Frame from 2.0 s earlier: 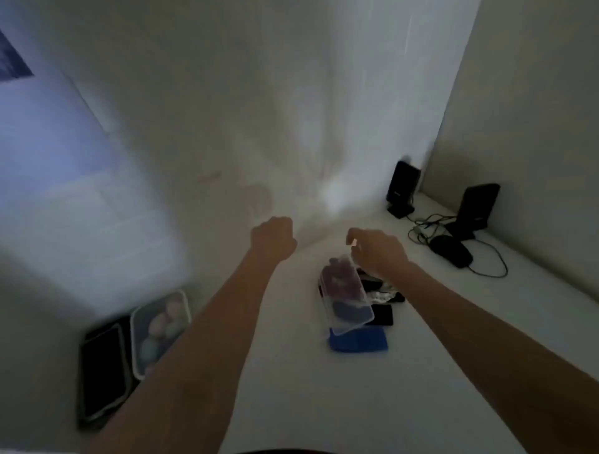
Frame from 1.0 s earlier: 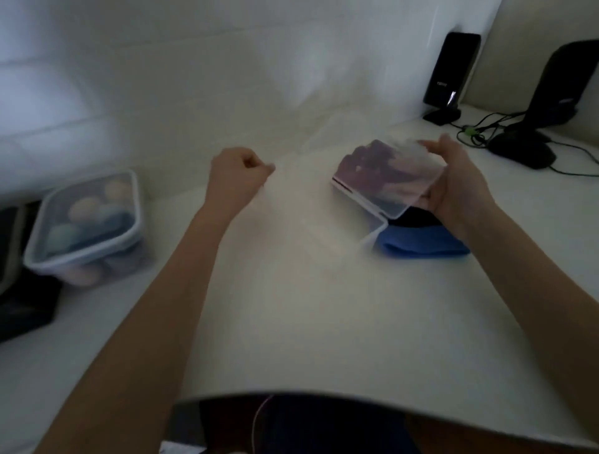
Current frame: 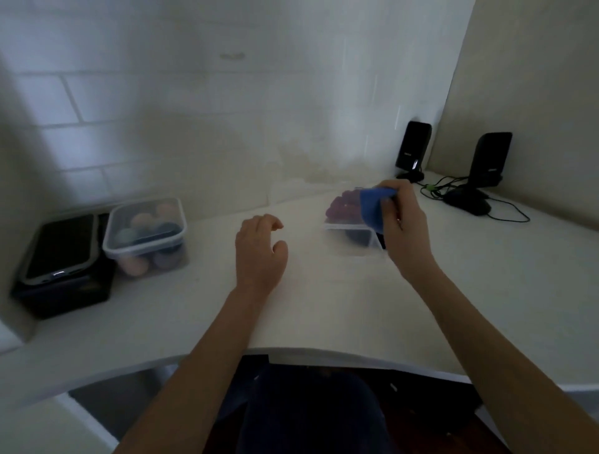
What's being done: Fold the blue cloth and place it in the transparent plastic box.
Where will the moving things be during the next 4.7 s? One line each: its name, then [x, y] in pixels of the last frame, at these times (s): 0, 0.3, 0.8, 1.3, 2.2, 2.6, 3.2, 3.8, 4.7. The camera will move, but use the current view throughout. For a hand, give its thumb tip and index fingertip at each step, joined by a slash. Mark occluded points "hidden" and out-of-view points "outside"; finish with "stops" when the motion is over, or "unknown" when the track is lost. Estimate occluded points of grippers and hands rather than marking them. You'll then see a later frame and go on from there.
blue cloth: [374, 207] [313, 207] [309, 207] [321, 195] [304, 203] [314, 207] [315, 217] [318, 222] [298, 266]
left hand: [279, 245]/[280, 230] [292, 244]/[294, 219] [304, 215]/[302, 214] [312, 219]/[296, 226] [305, 208]/[311, 196] [309, 214]/[319, 209] [304, 201]/[309, 210] [286, 200]/[296, 204] [286, 216]/[285, 227]
right hand: [387, 198]/[376, 191] [325, 180]/[320, 182] [306, 200]/[304, 188] [314, 204]/[319, 183] [310, 201]/[319, 209] [318, 194]/[327, 209] [315, 200]/[315, 197] [318, 204]/[328, 201] [300, 266]/[292, 253]

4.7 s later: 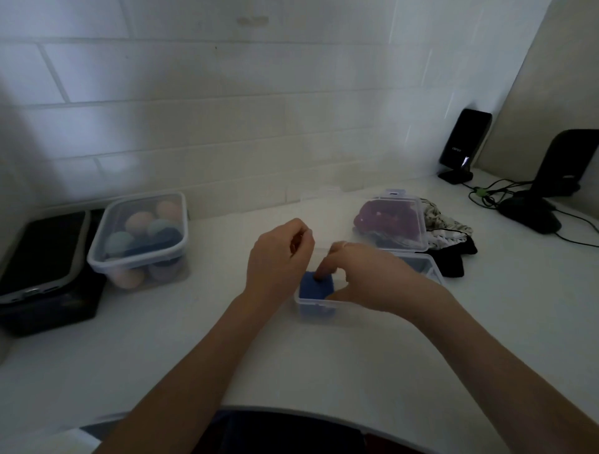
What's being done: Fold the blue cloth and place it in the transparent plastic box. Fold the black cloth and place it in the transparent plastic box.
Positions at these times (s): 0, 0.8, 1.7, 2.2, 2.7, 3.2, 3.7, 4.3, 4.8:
black cloth: [431, 265] [431, 265] [431, 265] [431, 265] [431, 265] [432, 265] [464, 201] [359, 176] [364, 196]
left hand: [306, 231]/[303, 243] [309, 232]/[305, 245] [310, 232]/[308, 246] [309, 231]/[307, 245] [305, 227]/[304, 241] [307, 228]/[306, 243] [338, 217]/[338, 220] [351, 193]/[356, 189] [350, 201]/[361, 197]
right hand: [319, 294]/[310, 275] [317, 293]/[300, 279] [322, 299]/[309, 282] [322, 298]/[307, 271] [427, 211]/[415, 206] [428, 257]/[461, 246] [436, 187]/[457, 154] [362, 199]/[359, 184] [361, 209]/[355, 186]

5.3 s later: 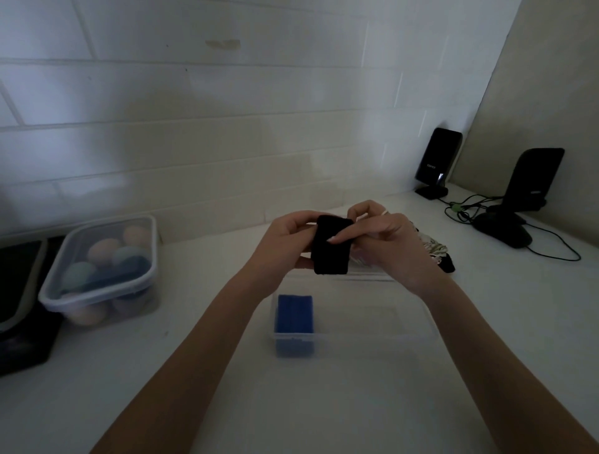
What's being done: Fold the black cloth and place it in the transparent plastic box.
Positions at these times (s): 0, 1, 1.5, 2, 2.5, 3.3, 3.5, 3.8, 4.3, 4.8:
black cloth: [331, 244] [335, 240] [329, 268] [332, 276] [331, 317] [329, 327] stops
left hand: [320, 228]/[339, 220] [333, 250]/[335, 228] [316, 259]/[326, 241] [318, 268]/[309, 262] [296, 312]/[311, 304] [301, 318]/[316, 304] [304, 320]/[319, 312] [306, 325]/[314, 323] [304, 323]/[318, 311] [308, 283]/[318, 285]
right hand: [346, 246]/[331, 235] [342, 211]/[326, 234] [336, 259]/[335, 242] [334, 259]/[337, 249] [329, 299]/[340, 295] [325, 323]/[314, 313] [324, 322]/[312, 313] [314, 325]/[317, 317] [321, 322]/[306, 307] [334, 291]/[326, 285]

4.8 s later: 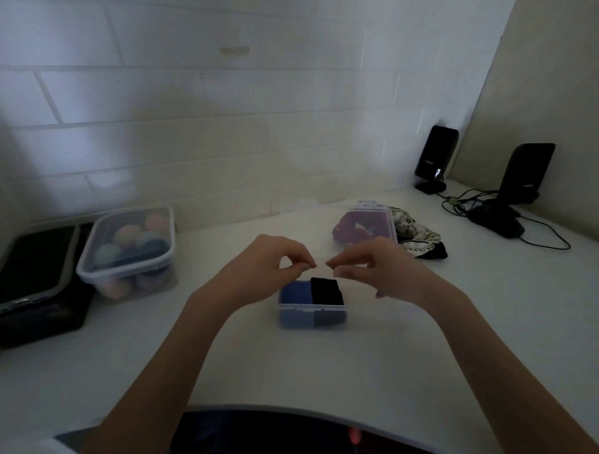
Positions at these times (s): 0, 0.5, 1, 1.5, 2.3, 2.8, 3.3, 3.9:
black cloth: [436, 252] [436, 252] [429, 223] [406, 177] [354, 200] [344, 223] [347, 220] [341, 211]
left hand: [309, 262]/[318, 263] [319, 243]/[332, 244] [348, 234]/[364, 236] [375, 208]/[367, 175] [348, 214]/[347, 207] [333, 215]/[343, 208] [333, 210]/[347, 206] [343, 227]/[339, 205]
right hand: [332, 269]/[325, 264] [439, 242]/[455, 232] [431, 222]/[439, 221] [415, 161]/[415, 148] [356, 206]/[352, 200] [355, 217]/[343, 199] [360, 226]/[346, 223] [378, 214]/[361, 208]

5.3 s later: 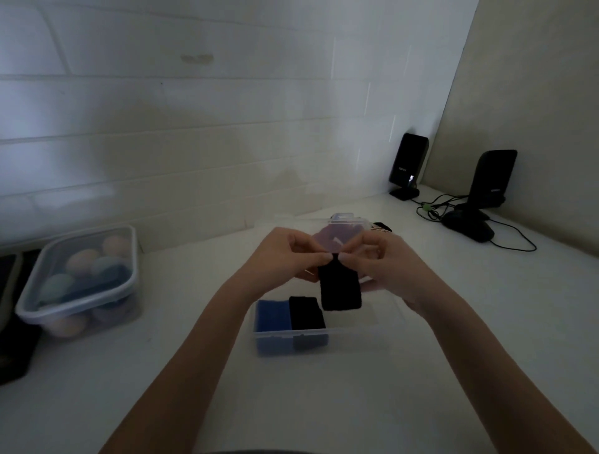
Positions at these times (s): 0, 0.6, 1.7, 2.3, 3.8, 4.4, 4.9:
black cloth: [340, 282] [342, 316] [340, 325] [337, 326] [342, 321] stops
black cloth: [381, 227] [381, 227] [381, 227] [381, 227] [357, 209] [316, 193] [318, 227]
left hand: [329, 256]/[330, 257] [304, 317]/[324, 298] [307, 320]/[326, 304] [307, 319]/[324, 306] [251, 223]/[264, 217] [314, 199]/[315, 181] [318, 220]/[326, 213]
right hand: [339, 257]/[341, 256] [340, 291]/[332, 296] [336, 331]/[332, 317] [331, 319]/[329, 305] [363, 207]/[369, 203] [337, 168]/[339, 149] [323, 220]/[323, 203]

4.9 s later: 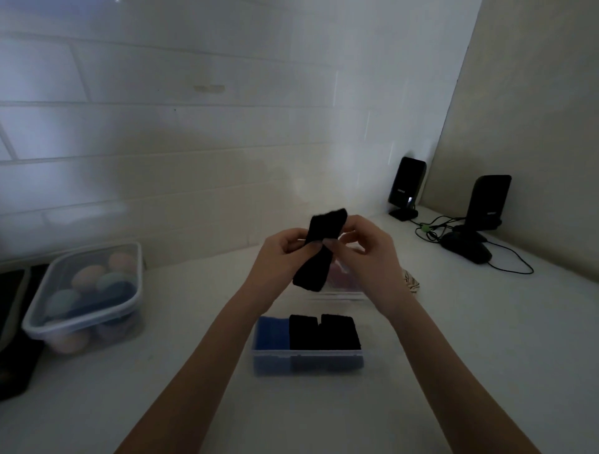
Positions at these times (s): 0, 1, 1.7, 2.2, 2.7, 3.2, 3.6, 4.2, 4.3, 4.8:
black cloth: [320, 248] [315, 277] [318, 269] [311, 258] [331, 284] [369, 300] [371, 323] [372, 343] stops
left hand: [320, 241]/[327, 235] [312, 261]/[322, 258] [306, 248]/[322, 248] [316, 273]/[311, 244] [306, 289]/[327, 267] [315, 291]/[342, 286] [330, 324]/[356, 328] [337, 339]/[358, 335] [337, 341]/[359, 337] [336, 336]/[360, 329]
right hand: [325, 241]/[325, 225] [328, 267]/[315, 246] [332, 266]/[317, 251] [350, 268]/[325, 252] [327, 256]/[321, 259] [369, 284]/[378, 280] [364, 304]/[357, 293] [360, 320]/[362, 317] [360, 317]/[363, 309] [365, 314]/[358, 312]

